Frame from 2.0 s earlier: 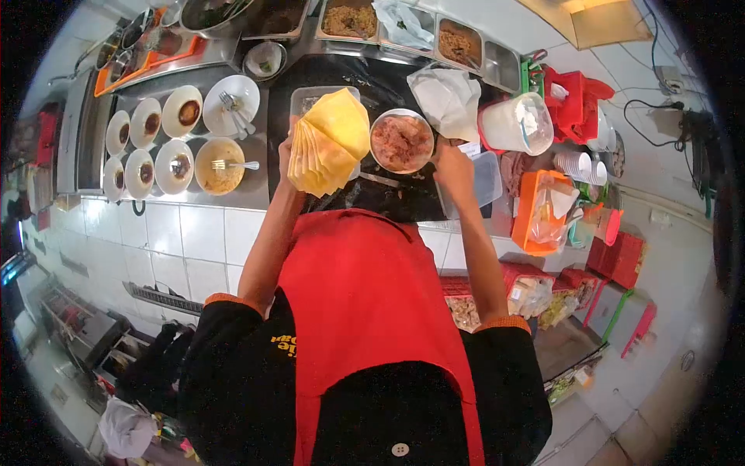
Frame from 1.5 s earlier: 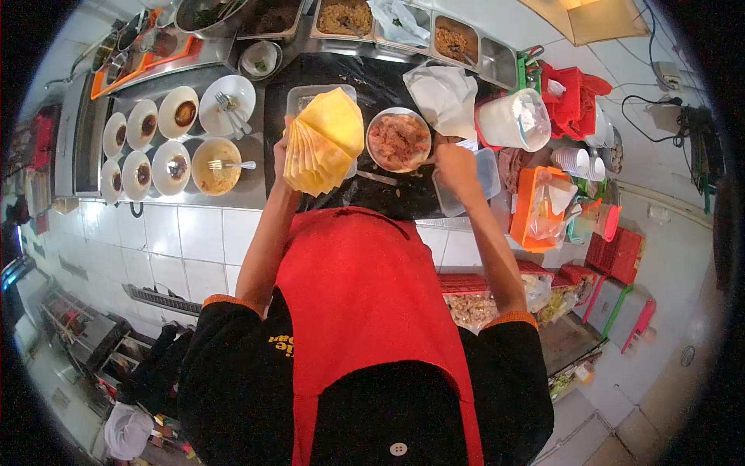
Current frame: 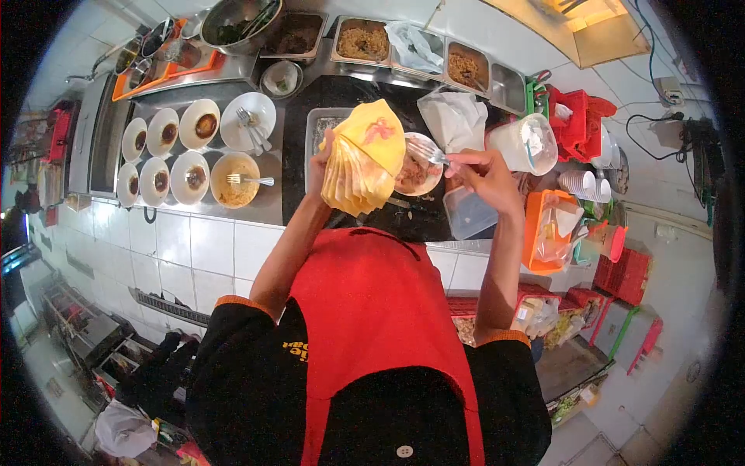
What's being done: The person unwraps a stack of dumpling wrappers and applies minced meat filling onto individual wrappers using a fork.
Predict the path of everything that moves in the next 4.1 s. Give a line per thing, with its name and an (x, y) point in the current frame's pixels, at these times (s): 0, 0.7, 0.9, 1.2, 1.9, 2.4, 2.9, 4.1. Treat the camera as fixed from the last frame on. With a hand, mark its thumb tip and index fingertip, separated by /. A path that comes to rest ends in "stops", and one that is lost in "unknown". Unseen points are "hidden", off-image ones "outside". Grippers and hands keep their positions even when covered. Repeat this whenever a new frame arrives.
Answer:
stack of yellow dumpling wrappers: (364, 154) (372, 158) (369, 154) (354, 141) (328, 156) (340, 157) (342, 165) (371, 154)
metal fork: (435, 155) (421, 145) (412, 148) (435, 154) (413, 175) (433, 179) (432, 182) (413, 140)
left hand: (331, 134)/(363, 128) (334, 138)/(369, 133) (325, 128)/(372, 127) (306, 122)/(358, 114) (294, 138)/(330, 136) (305, 136)/(338, 134) (314, 146)/(338, 142) (335, 134)/(368, 131)
right hand: (457, 169)/(444, 158) (446, 168)/(427, 154) (434, 161)/(418, 147) (453, 166)/(446, 150) (429, 189)/(420, 179) (445, 187)/(446, 181) (445, 191)/(446, 186) (438, 166)/(421, 151)

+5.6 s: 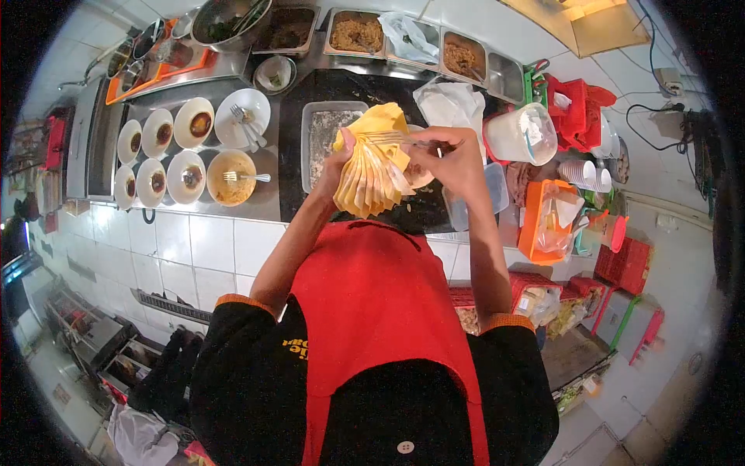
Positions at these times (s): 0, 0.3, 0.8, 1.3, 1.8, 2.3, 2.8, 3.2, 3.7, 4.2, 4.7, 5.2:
stack of yellow dumpling wrappers: (372, 157) (376, 161) (376, 157) (362, 155) (349, 153) (337, 152) (363, 157) (366, 150) (371, 149) (374, 151) (329, 127) (300, 122)
metal fork: (396, 137) (415, 128) (414, 132) (437, 167) (432, 171) (434, 170) (434, 160) (430, 150) (423, 138) (416, 140) (371, 148) (408, 157)
right hand: (411, 149)/(410, 138) (418, 136)/(418, 125) (402, 167)/(413, 156) (456, 177)/(449, 168) (443, 181)/(446, 177) (442, 180)/(445, 178) (456, 180)/(444, 166) (446, 152)/(440, 144) (453, 153)/(433, 137) (430, 162)/(430, 146) (348, 170)/(360, 129) (314, 172)/(321, 138)

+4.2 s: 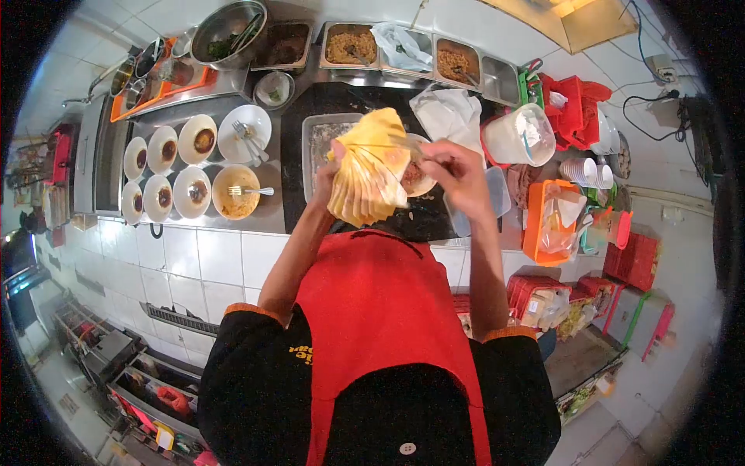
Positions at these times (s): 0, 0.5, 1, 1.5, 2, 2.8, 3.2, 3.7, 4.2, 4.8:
stack of yellow dumpling wrappers: (370, 161) (326, 140) (299, 136) (266, 136) (330, 172) (331, 162) (335, 155) (336, 159) (335, 169) (348, 158)
metal fork: (410, 148) (367, 158) (405, 165) (430, 171) (428, 185) (423, 173) (428, 168) (424, 169) (437, 163) (413, 160)
bunch of folded filled dumplings: hidden hidden (304, 167) (315, 153) stops
left hand: (343, 157)/(366, 143) (318, 139)/(330, 130) (263, 142)/(294, 126) (236, 140)/(252, 125) (306, 166)/(321, 155) (308, 154)/(324, 145) (316, 147)/(330, 140) (317, 150)/(330, 142) (319, 160)/(335, 151) (334, 151)/(347, 137)
right hand: (424, 169)/(423, 154) (346, 181)/(356, 140) (313, 184)/(318, 151) (441, 183)/(441, 173) (438, 189)/(437, 187) (440, 184)/(440, 176) (440, 174)/(440, 173) (436, 175)/(439, 177) (457, 167)/(452, 161) (433, 169)/(424, 158)

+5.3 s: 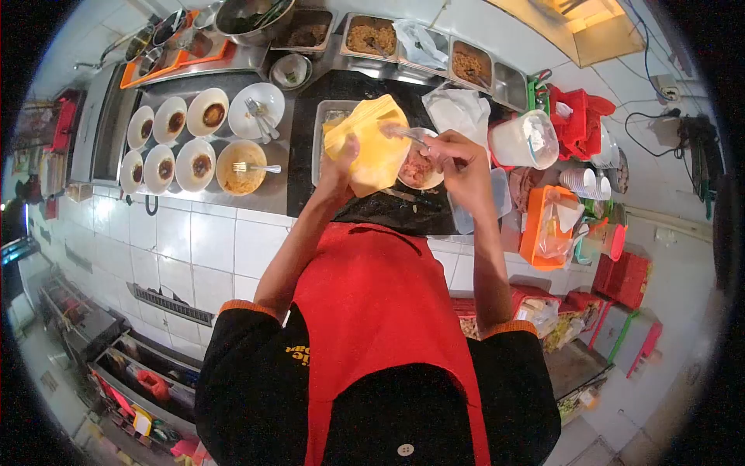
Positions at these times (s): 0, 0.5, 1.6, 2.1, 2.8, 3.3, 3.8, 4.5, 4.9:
stack of yellow dumpling wrappers: (370, 143) (373, 148) (337, 159) (342, 158) (352, 154) (384, 144) (386, 144) (396, 149) (358, 140)
metal fork: (411, 134) (420, 144) (438, 183) (440, 172) (454, 154) (439, 150) (430, 140) (424, 149) (434, 165)
left hand: (361, 135)/(368, 123) (361, 134)/(376, 127) (303, 147)/(332, 139) (310, 145)/(340, 137) (324, 139)/(349, 134) (360, 126)/(385, 126) (362, 130)/(381, 125) (379, 136)/(398, 136) (322, 120)/(359, 116)
right hand: (439, 157)/(423, 144) (430, 162)/(430, 149) (444, 186)/(444, 183) (456, 179)/(455, 177) (472, 161)/(469, 157) (454, 157)/(448, 147) (455, 154)/(442, 143) (420, 161)/(432, 153) (454, 183)/(449, 170)

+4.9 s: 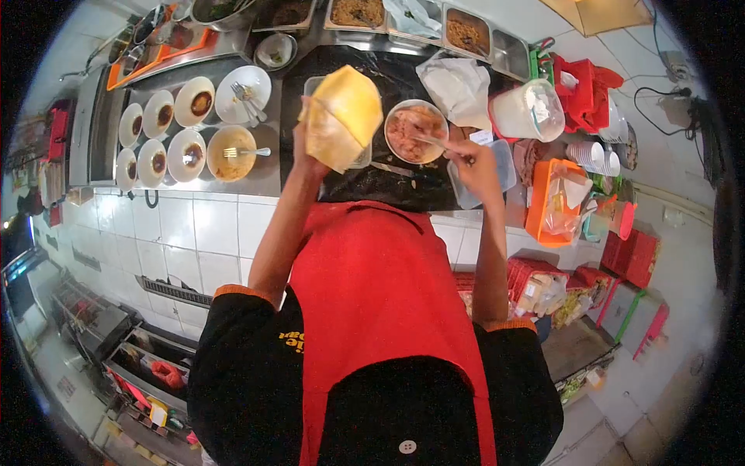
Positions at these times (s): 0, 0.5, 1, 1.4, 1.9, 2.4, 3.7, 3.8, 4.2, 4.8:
stack of yellow dumpling wrappers: (342, 116) (340, 121) (342, 120) (341, 119) (371, 124) (370, 114) (343, 113) (338, 111) (343, 114) (359, 119)
metal fork: (428, 139) (434, 150) (435, 143) (437, 138) (414, 100) (413, 101) (428, 127) (441, 144) (437, 148) (440, 119)
left hand: (302, 99)/(342, 92) (302, 105)/(335, 97) (306, 104)/(339, 97) (307, 104)/(337, 97) (341, 98)/(376, 100) (348, 105)/(366, 100) (303, 99)/(339, 91) (296, 98)/(334, 88) (302, 100)/(338, 92) (326, 97)/(360, 97)
right hand: (451, 157)/(445, 143) (448, 157)/(447, 155) (449, 149)/(449, 147) (449, 145)/(450, 143) (437, 116)/(427, 107) (445, 117)/(430, 107) (451, 147)/(443, 133) (458, 154)/(449, 145) (451, 156)/(450, 151) (473, 133)/(461, 120)

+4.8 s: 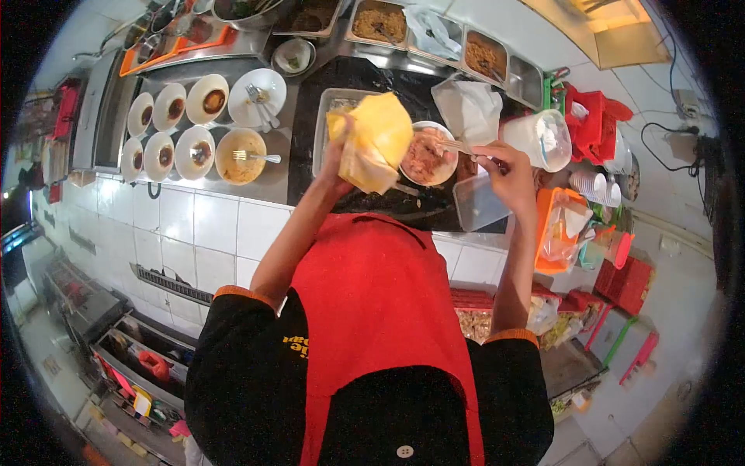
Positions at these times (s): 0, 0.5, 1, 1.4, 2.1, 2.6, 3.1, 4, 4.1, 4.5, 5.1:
stack of yellow dumpling wrappers: (375, 140) (383, 131) (388, 132) (408, 145) (348, 123) (355, 127) (360, 128) (371, 138) (381, 141) (383, 129) (390, 132)
metal fork: (454, 147) (452, 141) (428, 136) (429, 130) (449, 168) (449, 167) (458, 168) (464, 153) (454, 143) (454, 140) (427, 134)
left hand: (344, 115)/(377, 117) (348, 115)/(379, 112) (343, 111)/(387, 109) (375, 123)/(404, 124) (302, 109)/(339, 103) (313, 112)/(349, 108) (320, 110)/(355, 109) (338, 116)/(368, 116) (355, 116)/(387, 118) (346, 109)/(382, 108) (348, 109)/(388, 109)
right hand: (484, 164)/(474, 150) (475, 158)/(465, 144) (448, 151)/(438, 140) (436, 156)/(446, 141) (461, 178)/(455, 169) (461, 177)/(456, 170) (472, 178)/(471, 174) (479, 165)/(472, 153) (478, 161)/(470, 150) (472, 152)/(466, 140) (451, 152)/(438, 137)

